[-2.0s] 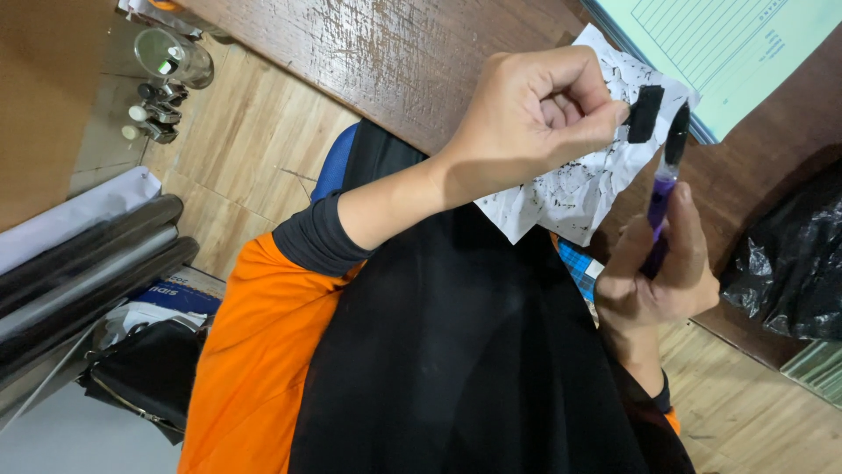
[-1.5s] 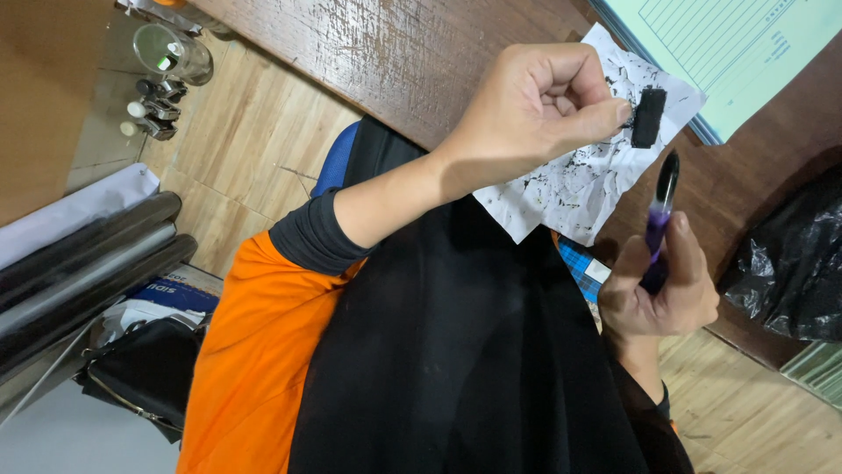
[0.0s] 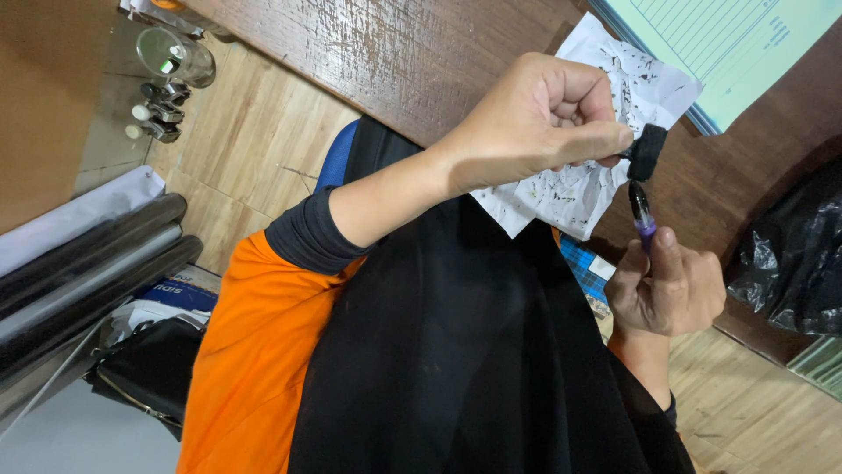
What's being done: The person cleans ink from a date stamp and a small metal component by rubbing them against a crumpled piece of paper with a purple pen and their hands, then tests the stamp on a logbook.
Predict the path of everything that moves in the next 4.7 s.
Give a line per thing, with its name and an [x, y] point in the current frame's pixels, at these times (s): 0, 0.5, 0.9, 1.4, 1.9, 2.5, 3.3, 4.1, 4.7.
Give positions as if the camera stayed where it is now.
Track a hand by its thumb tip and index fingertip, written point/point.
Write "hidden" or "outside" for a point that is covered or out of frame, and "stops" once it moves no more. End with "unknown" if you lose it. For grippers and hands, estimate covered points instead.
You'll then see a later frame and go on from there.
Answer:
purple pen with ink-stained tip: [646, 226] [646, 222] [648, 227] [650, 227] [645, 219] [630, 192] [609, 196] [619, 207] [611, 203]
small black stamp ink pad component: [645, 153] [641, 149] [643, 153] [645, 154] [640, 143] [579, 132] [574, 141] stops
left hand: [634, 137]/[602, 151] [631, 137]/[598, 151] [633, 140]/[595, 149] [633, 140]/[598, 149] [633, 136]/[587, 150] [537, 120]/[525, 155] [526, 123]/[524, 160] [536, 126]/[529, 155] [560, 152]/[529, 153]
right hand: [645, 247]/[668, 231] [652, 240]/[670, 228] [656, 243]/[672, 231] [661, 244]/[672, 232] [655, 239]/[665, 224] [636, 218]/[651, 199] [617, 212]/[627, 205] [622, 231]/[639, 214] [616, 218]/[626, 210]

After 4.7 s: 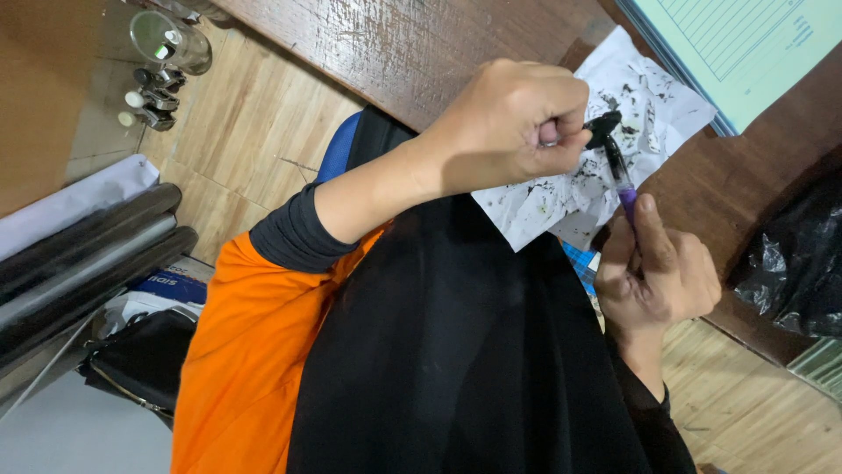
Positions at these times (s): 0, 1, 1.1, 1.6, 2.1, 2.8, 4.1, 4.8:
purple pen with ink-stained tip: [626, 195] [632, 171] [645, 178] [645, 185] [689, 214] [660, 213] [632, 193] [635, 190]
small black stamp ink pad component: [601, 128] [625, 110] [630, 109] [641, 116] [646, 112] [649, 126] [605, 123] [598, 138]
left hand: [582, 140]/[549, 141] [611, 117]/[575, 135] [611, 112]/[576, 129] [625, 122]/[590, 131] [631, 109]/[599, 122] [636, 117]/[595, 126] [576, 139]/[549, 148] [560, 153]/[535, 153]
right hand: [631, 210]/[643, 202] [647, 207]/[646, 184] [651, 211]/[663, 190] [649, 214]/[658, 193] [680, 241]/[711, 217] [656, 232]/[680, 219] [638, 219]/[647, 198] [645, 209]/[655, 194]

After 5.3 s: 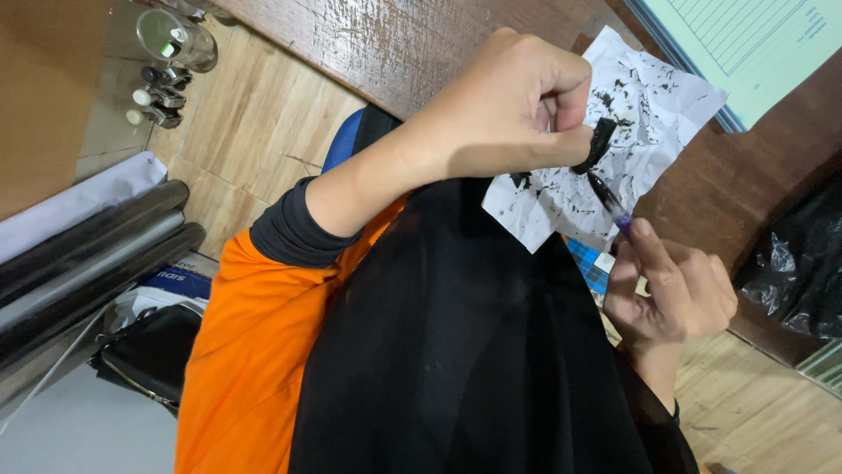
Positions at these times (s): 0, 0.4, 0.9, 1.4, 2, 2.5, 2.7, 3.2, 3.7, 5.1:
purple pen with ink-stained tip: [620, 217] [618, 221] [621, 228] [622, 230] [626, 226] [622, 218] [621, 214] [621, 205] [614, 196] [673, 191]
small black stamp ink pad component: [597, 144] [599, 152] [605, 168] [607, 170] [602, 155] [602, 146] [605, 145] [606, 134] [592, 141] [588, 150]
left hand: [577, 132]/[555, 146] [576, 144]/[551, 148] [591, 151]/[555, 148] [598, 157]/[563, 158] [587, 144]/[554, 145] [580, 141]/[549, 147] [581, 145]/[554, 153] [585, 140]/[562, 149] [571, 146]/[550, 154] [558, 138]/[537, 149]
right hand: [649, 244]/[642, 221] [640, 242]/[637, 223] [636, 254]/[645, 230] [638, 252]/[644, 235] [636, 251]/[643, 232] [636, 243]/[642, 223] [636, 242]/[638, 219] [641, 238]/[637, 211] [626, 219]/[629, 199] [685, 216]/[699, 195]

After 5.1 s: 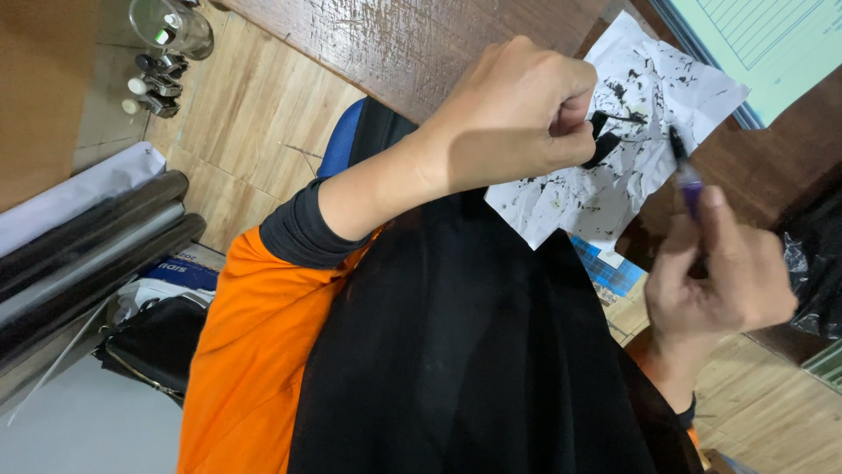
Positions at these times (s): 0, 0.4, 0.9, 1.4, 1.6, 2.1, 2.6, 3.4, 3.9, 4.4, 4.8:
purple pen with ink-stained tip: [688, 182] [638, 187] [624, 208] [623, 204] [622, 205] [619, 209] [623, 212] [679, 160] [658, 164] [665, 165] [663, 159]
right hand: [700, 207]/[716, 186] [658, 215]/[652, 192] [654, 232]/[645, 211] [653, 228]/[642, 204] [642, 236]/[643, 205] [632, 239]/[641, 213] [634, 242]/[644, 216] [685, 183]/[697, 156] [667, 192]/[676, 167] [672, 195]/[688, 168] [676, 178]/[684, 162]

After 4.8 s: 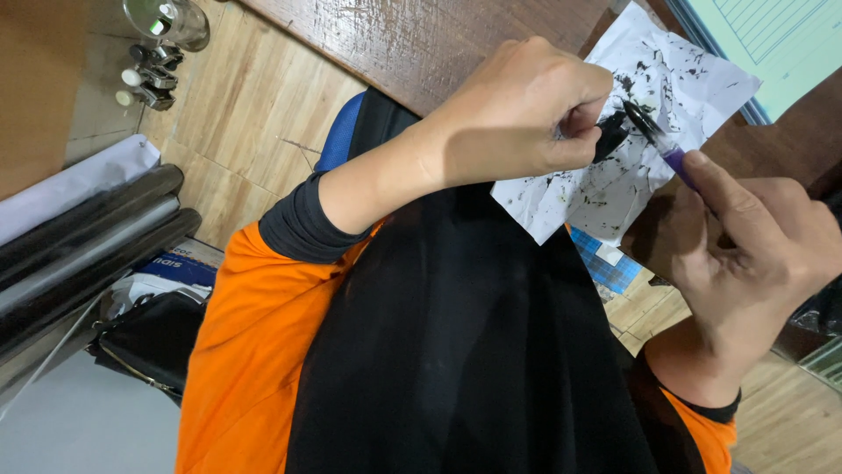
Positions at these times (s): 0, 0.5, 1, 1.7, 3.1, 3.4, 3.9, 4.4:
purple pen with ink-stained tip: [670, 154] [667, 166] [676, 166] [641, 218] [657, 215] [655, 181] [642, 166] [647, 166]
small black stamp ink pad component: [610, 134] [608, 138] [608, 137] [613, 135] [623, 138] [651, 110] [640, 106] [645, 106]
left hand: [584, 127]/[560, 134] [585, 127]/[564, 138] [584, 126]/[561, 134] [600, 116]/[570, 126] [611, 123]/[574, 131] [638, 109]/[590, 131] [628, 109]/[587, 126] [631, 109]/[581, 123]
right hand: [683, 174]/[691, 158] [683, 190]/[692, 172] [695, 186]/[700, 171] [660, 235]/[663, 223] [675, 241]/[670, 233] [656, 215]/[674, 188] [637, 199]/[649, 177] [639, 197]/[659, 174]

